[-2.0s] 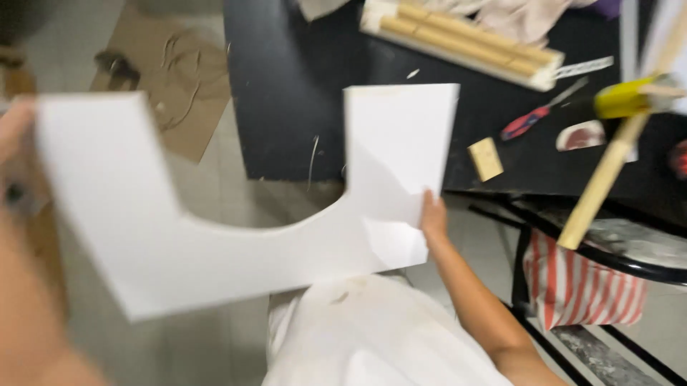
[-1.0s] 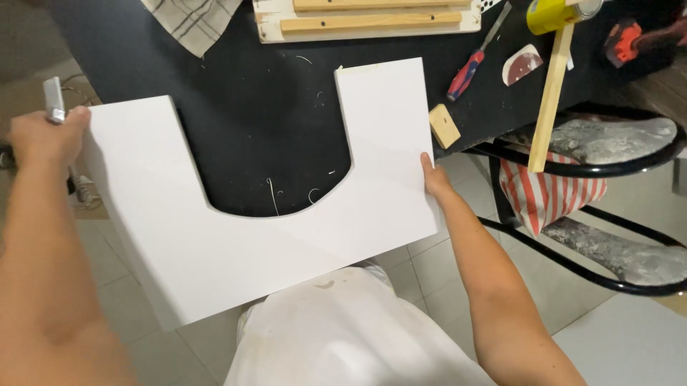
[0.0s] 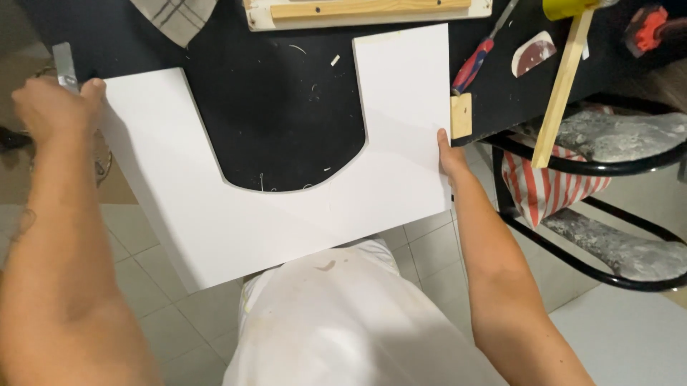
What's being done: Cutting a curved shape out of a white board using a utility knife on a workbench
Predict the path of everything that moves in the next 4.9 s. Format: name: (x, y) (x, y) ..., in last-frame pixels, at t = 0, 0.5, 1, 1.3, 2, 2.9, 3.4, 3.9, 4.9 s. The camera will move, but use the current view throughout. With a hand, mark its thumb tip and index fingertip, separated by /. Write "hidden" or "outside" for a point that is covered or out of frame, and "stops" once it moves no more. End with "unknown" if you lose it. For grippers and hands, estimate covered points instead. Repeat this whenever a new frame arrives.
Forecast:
white U-shaped board: (295, 221) (303, 219) (318, 210) stops
silver utility knife: (71, 91) (151, 91) (303, 58) (309, 48) (308, 53) (312, 71) (319, 93) (327, 120) (332, 146)
left hand: (98, 84)/(73, 98) (163, 60)/(121, 64) (326, 47)/(317, 54) (337, 39)/(328, 45) (338, 46)/(328, 51) (339, 65)/(332, 68) (343, 88)/(338, 90) (350, 117)/(344, 118) (354, 145)/(349, 146)
right hand: (443, 127)/(452, 136) (438, 135)/(469, 125) (357, 84)/(355, 55) (346, 69)/(356, 21) (339, 78)/(356, 23) (342, 93)/(358, 42) (347, 117)/(363, 66) (354, 146)/(369, 96) (358, 176)/(373, 131)

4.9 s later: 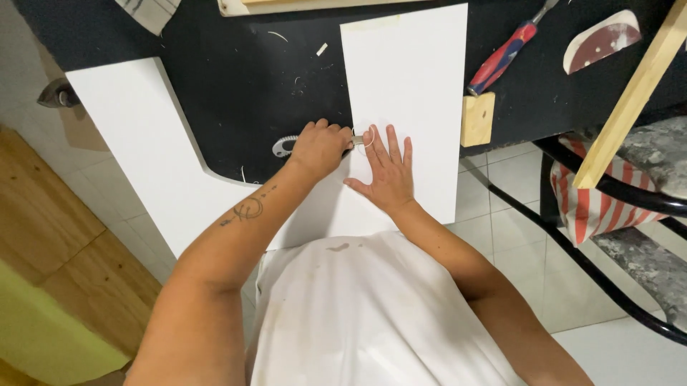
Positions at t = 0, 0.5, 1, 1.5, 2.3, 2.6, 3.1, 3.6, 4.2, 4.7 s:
silver utility knife: (320, 144) (310, 142) (255, 146) (302, 78) (309, 84) (312, 94) (311, 85) (314, 104) (317, 111) (319, 120)
left hand: (344, 145)/(340, 145) (332, 152)/(332, 149) (280, 142)/(274, 137) (329, 71)/(321, 73) (338, 79)/(333, 81) (339, 87)/(335, 87) (341, 80)/(334, 81) (344, 99)/(337, 98) (344, 108)/(337, 108) (347, 121)/(339, 121)
right hand: (342, 181)/(364, 133) (339, 195)/(357, 154) (336, 145)/(357, 102) (339, 105)/(354, 47) (342, 122)/(359, 64) (344, 128)/(360, 71) (340, 121)/(360, 61) (343, 140)/(361, 83) (345, 146)/(363, 92) (351, 159)/(364, 107)

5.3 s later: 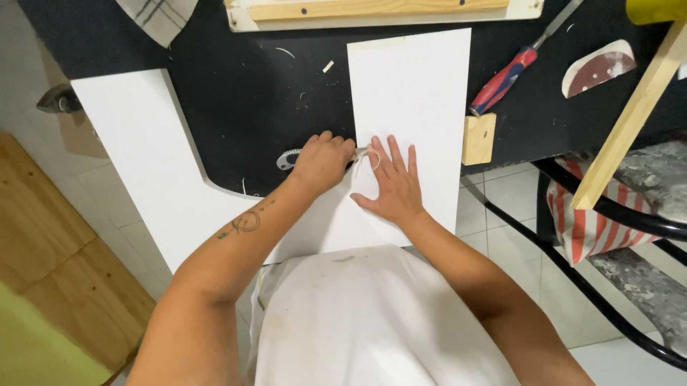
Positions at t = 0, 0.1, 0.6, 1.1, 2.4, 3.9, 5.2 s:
silver utility knife: (323, 157) (322, 158) (308, 123) (314, 119) (275, 156) (157, 274) (167, 252)
left hand: (350, 154)/(344, 153) (348, 157)/(341, 157) (330, 113)/(321, 118) (345, 119)/(337, 119) (303, 172)/(299, 166) (163, 269)/(166, 271) (176, 251)/(177, 250)
right hand: (351, 191)/(368, 142) (353, 191)/(369, 145) (343, 166)/(347, 133) (345, 157)/(362, 106) (315, 228)/(341, 190) (249, 261)/(261, 219) (249, 231)/(242, 195)

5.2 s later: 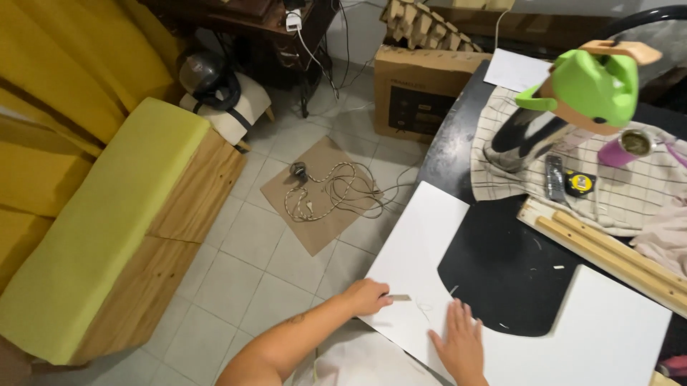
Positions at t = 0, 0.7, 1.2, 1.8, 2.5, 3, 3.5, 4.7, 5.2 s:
silver utility knife: (378, 297) (455, 273) (509, 312) (498, 313) (482, 309) (476, 305) (461, 293) (448, 280) (452, 281)
left hand: (390, 301)/(382, 301) (464, 290)/(461, 288) (518, 340)/(514, 334) (502, 342)/(500, 332) (479, 336)/(479, 327) (467, 330)/(468, 323) (447, 316)/(450, 311) (437, 304)/(438, 295) (440, 299)/(441, 295)
right hand: (428, 332)/(452, 304) (433, 322)/(459, 319) (489, 340)/(536, 359) (469, 339)/(516, 358) (445, 333)/(491, 352) (430, 328)/(475, 343) (415, 316)/(456, 328) (404, 302)/(446, 311) (405, 302)/(445, 310)

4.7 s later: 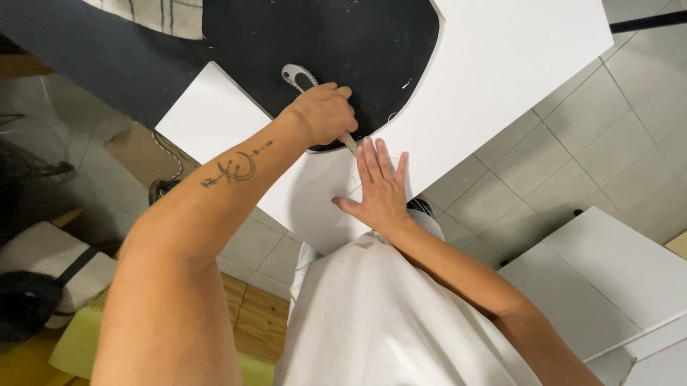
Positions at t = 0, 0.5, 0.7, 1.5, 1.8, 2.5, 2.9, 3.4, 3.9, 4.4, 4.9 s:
silver utility knife: (322, 109) (325, 106) (313, 106) (278, 99) (262, 143) (283, 220) (282, 233) (329, 265) (312, 308) (280, 334) (263, 348)
left hand: (349, 139)/(339, 131) (344, 135)/(340, 130) (336, 140)/(330, 130) (314, 128)/(303, 121) (279, 136)/(273, 142) (282, 211)/(289, 207) (283, 227)/(284, 224) (326, 256)/(329, 260) (312, 303)/(316, 303) (282, 331)/(285, 330) (266, 337)/(272, 342)
right hand: (334, 198)/(360, 146) (335, 196)/(358, 146) (326, 199)/(348, 146) (322, 198)/(345, 148) (310, 217)/(317, 165) (326, 182)/(323, 141) (340, 179)/(332, 147) (343, 196)/(316, 167) (400, 136)/(380, 136) (368, 161)/(376, 122) (294, 226)/(290, 204)

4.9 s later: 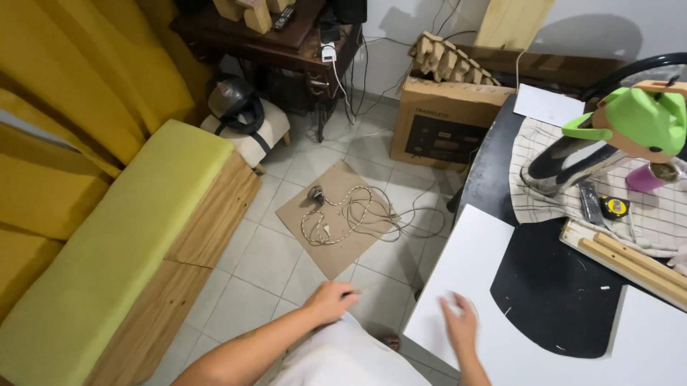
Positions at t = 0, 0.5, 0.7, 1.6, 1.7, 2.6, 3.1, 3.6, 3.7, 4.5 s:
silver utility knife: (341, 296) (407, 280) (393, 251) (404, 236) (404, 244) (427, 241) (426, 234) (422, 234) (421, 233) (481, 248)
left hand: (359, 297)/(347, 303) (418, 282)/(412, 284) (400, 253)/(397, 256) (417, 231)/(410, 239) (418, 239)/(408, 247) (438, 244)/(430, 249) (438, 238)/(431, 243) (432, 238)/(425, 242) (431, 239)/(424, 242) (486, 261)/(486, 263)
right hand: (443, 300)/(451, 294) (425, 281)/(426, 282) (410, 258)/(415, 260) (465, 306)/(500, 312) (465, 300)/(500, 309) (489, 315)/(522, 331) (464, 291)/(497, 304) (484, 310)/(513, 325) (486, 310)/(515, 328) (469, 303)/(504, 321)

